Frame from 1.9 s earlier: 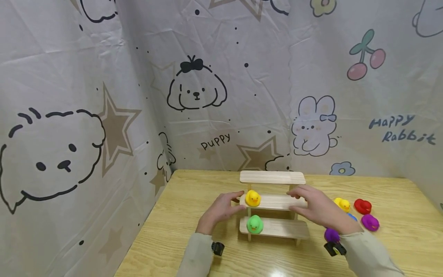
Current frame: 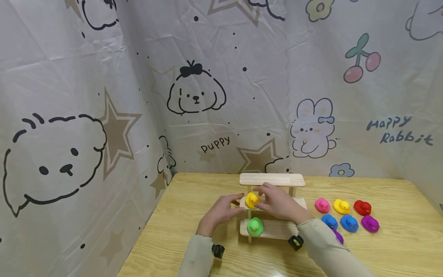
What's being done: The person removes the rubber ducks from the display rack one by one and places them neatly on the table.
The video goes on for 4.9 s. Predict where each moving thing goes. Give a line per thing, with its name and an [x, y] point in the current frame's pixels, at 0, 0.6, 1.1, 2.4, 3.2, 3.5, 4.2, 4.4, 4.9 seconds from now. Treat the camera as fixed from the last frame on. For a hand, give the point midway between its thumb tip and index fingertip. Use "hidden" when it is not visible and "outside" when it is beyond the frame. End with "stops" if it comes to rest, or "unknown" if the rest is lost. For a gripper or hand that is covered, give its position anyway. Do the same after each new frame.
yellow rubber duck: [253, 201] [254, 201] [266, 201] [324, 204] [348, 223] [352, 228] [355, 238] [357, 239] [356, 241]
right hand: [252, 196] [252, 199] [265, 201] [323, 205] [343, 220] [347, 224] [350, 234] [351, 236] [352, 239]

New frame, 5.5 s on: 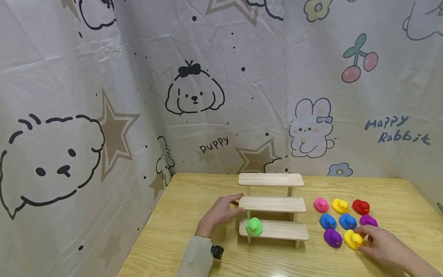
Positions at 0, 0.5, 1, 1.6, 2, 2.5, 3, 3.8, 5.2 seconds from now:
green rubber duck: [254, 227] [254, 227] [254, 227] [254, 227] [254, 227] [254, 227] [254, 227] [254, 226] [269, 228]
right hand: [350, 238] [343, 232] [325, 230] [301, 226] [287, 224] [272, 225] [257, 225] [250, 226] [266, 226]

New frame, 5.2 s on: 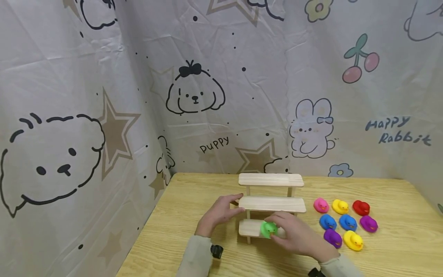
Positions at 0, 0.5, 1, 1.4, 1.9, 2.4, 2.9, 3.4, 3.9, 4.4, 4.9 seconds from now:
green rubber duck: [269, 229] [281, 227] [292, 224] [303, 222] [322, 219] [344, 218] [362, 222] [373, 231] [378, 240] [380, 243] [379, 243]
right hand: [266, 227] [278, 226] [289, 223] [301, 221] [318, 218] [340, 216] [357, 219] [368, 229] [372, 237] [374, 242] [374, 243]

